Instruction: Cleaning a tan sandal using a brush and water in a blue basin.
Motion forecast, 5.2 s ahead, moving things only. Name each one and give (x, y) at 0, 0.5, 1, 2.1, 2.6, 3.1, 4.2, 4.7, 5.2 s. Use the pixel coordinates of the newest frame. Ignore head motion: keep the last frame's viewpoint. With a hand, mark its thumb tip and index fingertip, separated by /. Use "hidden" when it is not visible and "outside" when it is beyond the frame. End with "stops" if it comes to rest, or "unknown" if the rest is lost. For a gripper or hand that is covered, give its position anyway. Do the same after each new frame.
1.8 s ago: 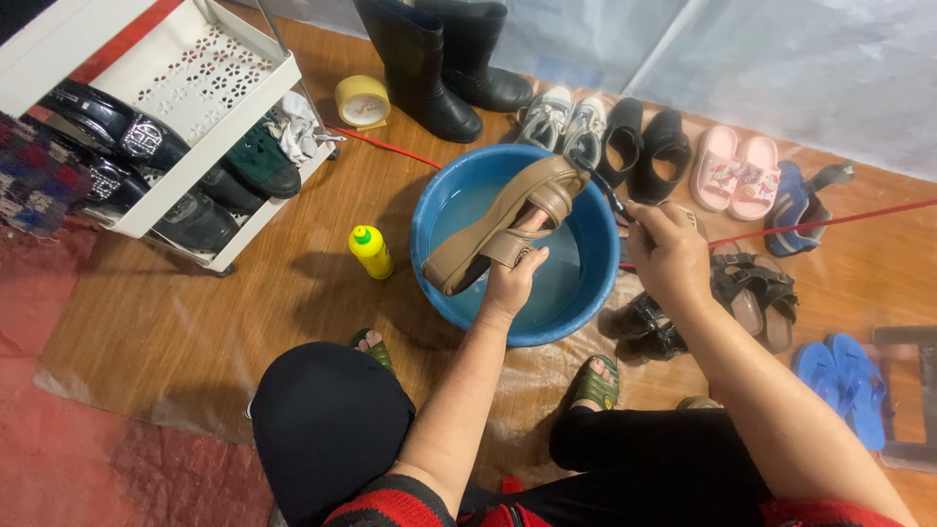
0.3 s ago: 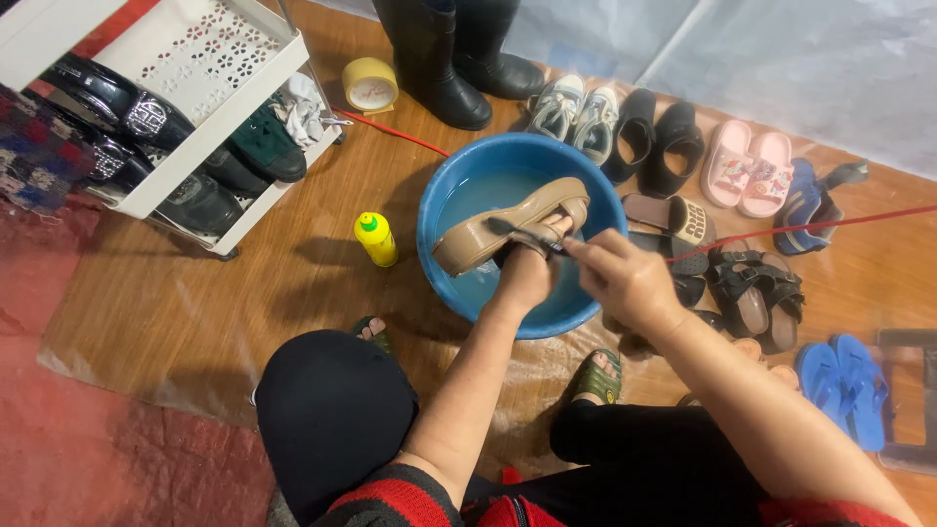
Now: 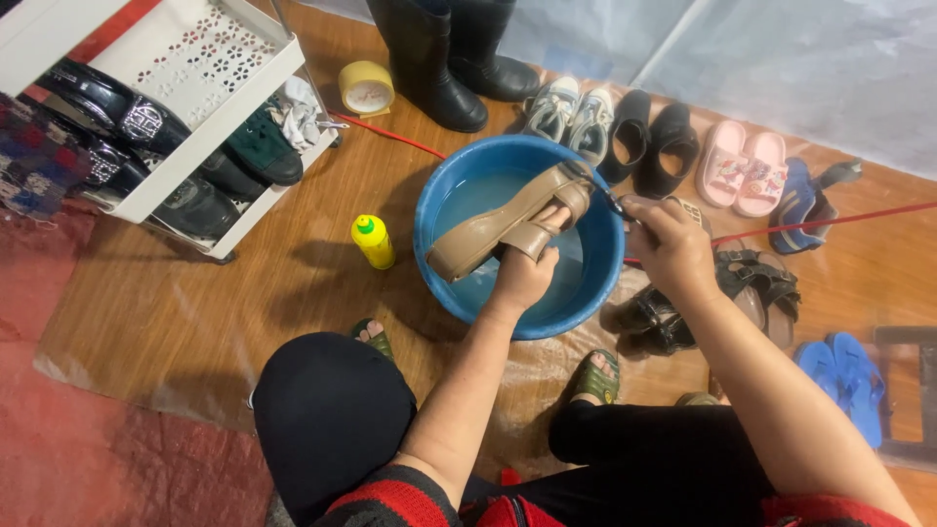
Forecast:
tan platform sandal: (508, 222) (507, 220) (508, 220) (503, 218) (517, 221) (524, 220) (533, 222) (540, 225) (541, 226)
small black brush: (609, 196) (570, 212) (578, 212) (596, 206) (588, 208) (586, 210) (588, 211) (602, 209) (602, 206)
left hand: (553, 245)/(572, 202) (554, 243)/(564, 210) (554, 243)/(567, 205) (543, 239)/(544, 198) (537, 233)/(531, 188) (519, 224)/(516, 186) (494, 216)/(507, 198) (500, 218)/(513, 202) (501, 216)/(515, 196)
right hand: (635, 222)/(623, 208) (611, 236)/(599, 226) (615, 235)/(604, 223) (630, 229)/(617, 217) (625, 233)/(613, 220) (621, 234)/(610, 221) (612, 238)/(609, 220) (614, 232)/(615, 220) (616, 234)/(618, 218)

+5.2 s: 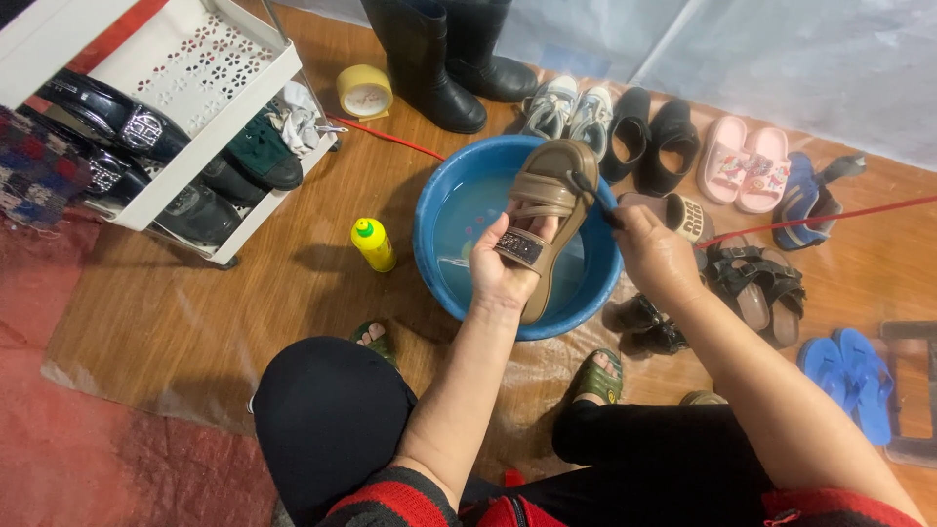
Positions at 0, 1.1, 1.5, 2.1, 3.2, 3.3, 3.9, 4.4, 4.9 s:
tan platform sandal: (542, 225) (532, 215) (528, 217) (526, 219) (525, 221) (523, 220) (522, 213) (521, 219) (510, 219)
small black brush: (602, 205) (589, 218) (576, 231) (564, 259) (563, 261) (559, 260) (565, 251) (576, 231) (572, 233)
left hand: (501, 216)/(515, 197) (446, 208)/(508, 182) (449, 217)/(504, 191) (449, 221)/(498, 195) (450, 221)/(498, 198) (446, 220)/(494, 195) (448, 207)/(503, 184) (464, 203)/(521, 179) (467, 203)/(518, 177)
right hand: (616, 233)/(618, 217) (614, 242)/(611, 228) (588, 264)/(587, 248) (560, 284)/(565, 270) (561, 284)/(567, 270) (559, 287)/(565, 275) (569, 283)/(574, 269) (588, 268)/(592, 251) (593, 263)/(596, 246)

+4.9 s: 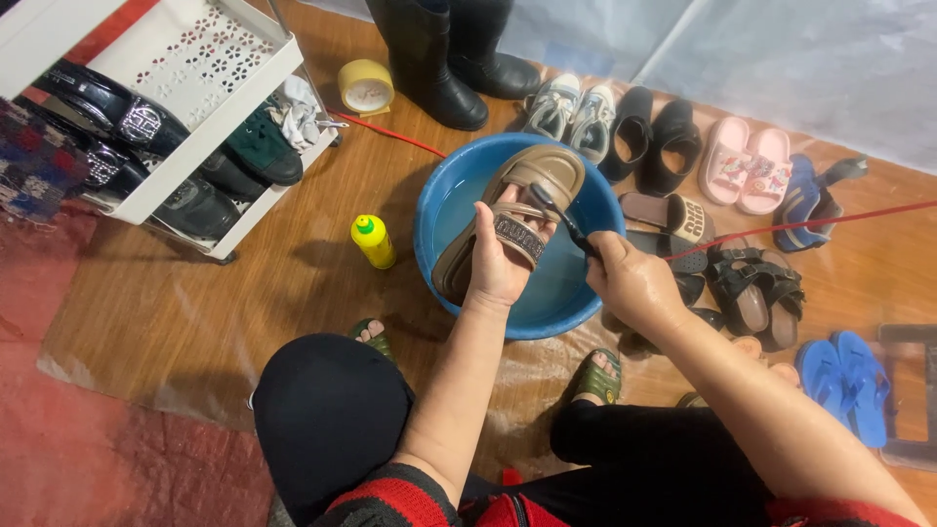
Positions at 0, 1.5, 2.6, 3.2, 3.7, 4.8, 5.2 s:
tan platform sandal: (511, 217) (504, 216) (506, 220) (499, 221) (482, 231) (508, 233) (507, 232)
small black brush: (574, 231) (579, 242) (548, 248) (609, 242) (558, 277) (583, 241) (555, 248)
left hand: (468, 200)/(520, 174) (562, 245)/(558, 213) (553, 225)/(565, 220) (543, 242)/(557, 211) (536, 232)/(530, 217) (560, 247)/(560, 226) (556, 238)/(553, 233)
right hand: (595, 262)/(598, 244) (601, 267)/(599, 246) (577, 275)/(574, 256) (618, 250)/(618, 243) (581, 289)/(583, 284) (596, 260)/(586, 242) (580, 268)/(570, 252)

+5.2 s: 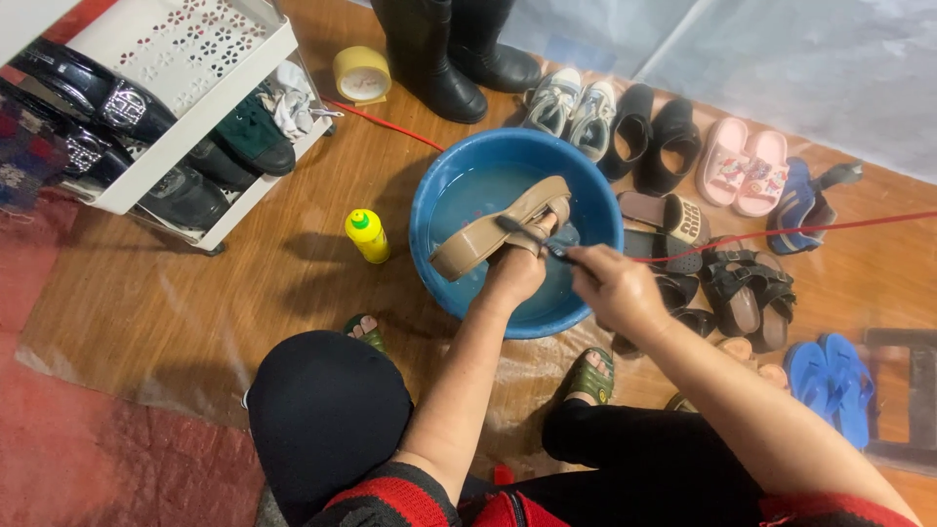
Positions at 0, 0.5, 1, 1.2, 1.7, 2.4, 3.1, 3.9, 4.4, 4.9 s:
tan platform sandal: (502, 228) (508, 224) (508, 225) (506, 223) (507, 224) (503, 220) (507, 223) (532, 229) (568, 210) (586, 200)
small black brush: (550, 246) (611, 214) (580, 233) (525, 254) (575, 223) (607, 211) (553, 244) (536, 267) (519, 243) (524, 237)
left hand: (552, 236)/(549, 230) (558, 239)/(566, 202) (560, 240)/(567, 207) (549, 227)/(553, 206) (556, 239)/(563, 216) (552, 240)/(564, 200) (575, 274)/(563, 197) (569, 268)/(576, 224) (545, 214)/(545, 207) (563, 226)/(556, 235)
right hand: (576, 267)/(566, 251) (620, 237)/(617, 222) (593, 252)/(587, 233) (561, 271)/(550, 260) (606, 242)/(595, 229) (618, 238)/(615, 222) (575, 261)/(570, 250) (597, 228)/(594, 227) (602, 231)/(606, 227) (592, 240)/(587, 213)

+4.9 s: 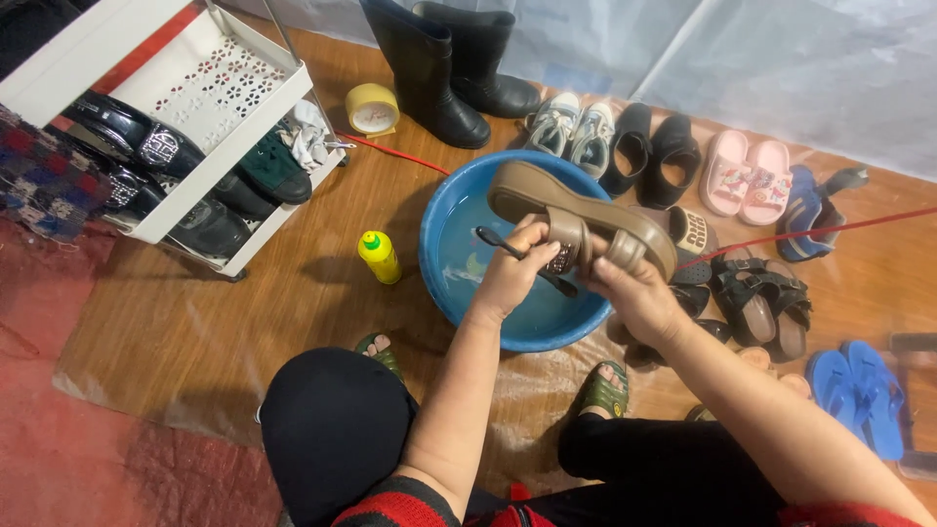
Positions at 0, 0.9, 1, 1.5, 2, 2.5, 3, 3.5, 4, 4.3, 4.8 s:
tan platform sandal: (583, 222) (609, 220) (607, 223) (610, 217) (611, 218) (604, 229) (613, 222) (618, 219) (617, 214) (626, 213) (631, 206)
small black brush: (526, 259) (552, 232) (554, 233) (497, 205) (520, 210) (490, 212) (499, 204) (546, 217) (495, 261) (515, 302) (530, 228)
left hand: (561, 247)/(555, 256) (548, 258)/(543, 227) (555, 255)/(546, 229) (509, 221)/(496, 209) (524, 227)/(517, 222) (492, 225)/(500, 228) (503, 222)/(505, 220) (549, 233)/(539, 221) (494, 280)/(482, 274) (500, 302)/(499, 312) (511, 247)/(512, 244)
right hand: (591, 260)/(585, 235) (603, 264)/(597, 235) (604, 266)/(597, 238) (613, 267)/(606, 241) (613, 270)/(605, 245) (611, 277)/(602, 257) (623, 272)/(613, 246) (620, 265)/(614, 238) (626, 261)/(619, 233) (636, 260)/(628, 232) (627, 247)/(623, 222)

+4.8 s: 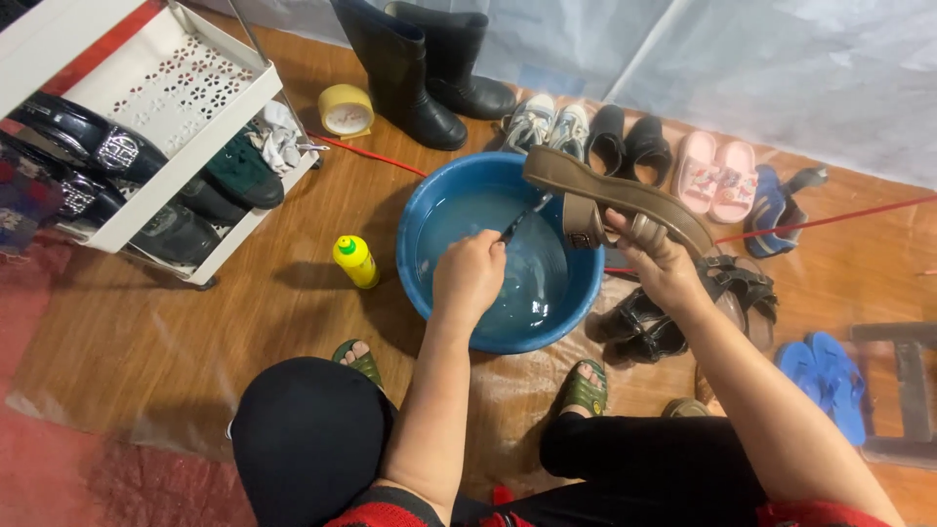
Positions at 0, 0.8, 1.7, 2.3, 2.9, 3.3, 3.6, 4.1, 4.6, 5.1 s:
tan platform sandal: (615, 202) (614, 206) (607, 210) (608, 202) (604, 209) (602, 215) (600, 215) (603, 209) stops
small black brush: (515, 225) (511, 210) (494, 212) (503, 220) (543, 220) (500, 213) (491, 213) (533, 218) (576, 228) (581, 230)
left hand: (497, 245)/(498, 241) (510, 231)/(506, 217) (490, 232)/(486, 225) (499, 239)/(502, 235) (534, 241)/(531, 230) (497, 233)/(493, 225) (488, 235)/(486, 229) (527, 241)/(522, 229) (563, 256)/(559, 245) (570, 260)/(567, 247)

